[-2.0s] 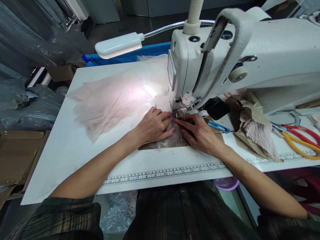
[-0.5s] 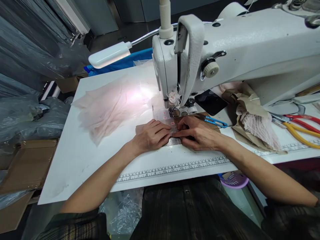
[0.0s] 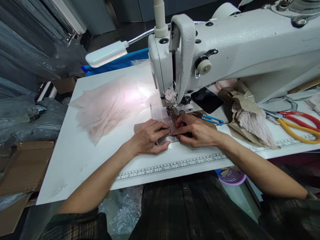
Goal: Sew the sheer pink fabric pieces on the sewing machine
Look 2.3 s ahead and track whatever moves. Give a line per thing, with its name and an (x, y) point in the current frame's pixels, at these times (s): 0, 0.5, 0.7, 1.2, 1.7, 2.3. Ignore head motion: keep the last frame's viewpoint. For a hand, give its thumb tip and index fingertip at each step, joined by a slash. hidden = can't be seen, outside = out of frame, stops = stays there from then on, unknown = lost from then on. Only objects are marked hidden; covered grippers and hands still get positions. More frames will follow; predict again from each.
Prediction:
sheer pink fabric piece: (166, 124) (164, 124) (164, 122) (163, 120) (162, 115) (158, 106)
left hand: (169, 142)/(170, 134) (169, 143)/(171, 134) (169, 144)/(171, 134) (169, 141)/(169, 130) (168, 137)/(168, 124) (166, 132)/(167, 119)
right hand: (180, 136)/(169, 134) (180, 130)/(168, 125) (180, 130)/(168, 127) (178, 129)/(168, 124) (177, 126)/(168, 119) (177, 125)/(169, 117)

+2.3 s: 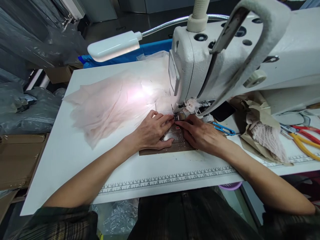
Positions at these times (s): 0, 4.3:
left hand: (173, 139)/(175, 124) (137, 127)/(140, 127)
right hand: (185, 132)/(176, 123) (225, 174)/(208, 166)

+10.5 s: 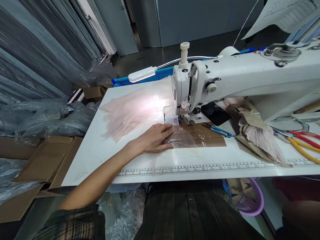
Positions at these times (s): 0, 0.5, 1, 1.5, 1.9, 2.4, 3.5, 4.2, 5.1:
sheer pink fabric piece: (179, 135) (175, 134) (182, 134) (177, 133) (176, 135) (171, 137) (175, 134) (174, 137) (175, 136)
left hand: (173, 147)/(176, 132) (175, 138)/(177, 124) (177, 159)/(180, 130) (181, 148)/(182, 145) (178, 146)/(178, 135) (174, 144)/(175, 140) (176, 143)/(177, 142) (175, 145)/(174, 146) (176, 145)/(173, 146)

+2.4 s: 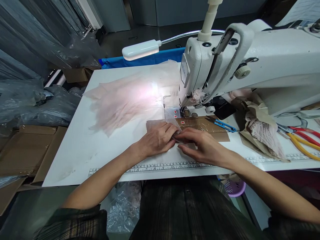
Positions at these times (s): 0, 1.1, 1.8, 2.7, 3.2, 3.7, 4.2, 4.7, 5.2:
left hand: (176, 139)/(178, 135) (178, 138)/(178, 136) (177, 140)/(175, 141) (178, 141)/(175, 141) (177, 141)/(175, 141) (175, 133)/(174, 131) (174, 130)/(177, 123) (176, 130)/(178, 120) (177, 126)/(179, 116)
right hand: (181, 142)/(175, 138) (188, 129)/(177, 124) (188, 129)/(177, 126) (190, 130)/(179, 127) (191, 132)/(179, 129) (188, 137)/(177, 136) (188, 138)/(177, 136) (187, 136)/(178, 134) (189, 130)/(180, 127)

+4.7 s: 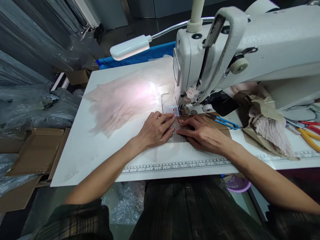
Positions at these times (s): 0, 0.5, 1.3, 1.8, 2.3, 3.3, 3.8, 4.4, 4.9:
sheer pink fabric piece: (174, 131) (173, 129) (174, 127) (175, 127) (175, 127) (175, 121) stops
left hand: (174, 129)/(176, 119) (175, 125)/(178, 114) (177, 124)/(178, 113) (178, 124)/(179, 113) (178, 124)/(179, 117) (176, 122)/(176, 116) (178, 131)/(178, 131) (180, 131)/(180, 133) (180, 136)/(181, 134)
right hand: (186, 135)/(177, 133) (188, 129)/(178, 126) (187, 128)/(179, 125) (187, 128)/(178, 125) (187, 128)/(178, 124) (194, 120)/(187, 111) (193, 119)/(189, 119) (189, 125)/(180, 119) (191, 126)/(180, 123)

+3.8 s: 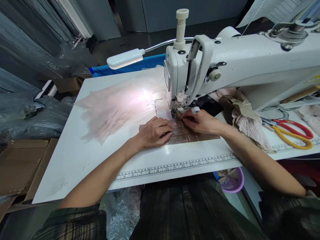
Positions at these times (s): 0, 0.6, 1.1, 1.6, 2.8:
sheer pink fabric piece: (170, 124) (170, 124) (170, 125) (169, 120) (166, 111)
left hand: (172, 134)/(172, 133) (174, 133)/(174, 135) (174, 138)/(176, 137) (172, 137)/(174, 134) (171, 129)/(172, 121)
right hand: (186, 121)/(182, 122) (182, 127)/(173, 122) (184, 128)/(173, 126) (182, 128)/(173, 122) (180, 126)/(174, 121)

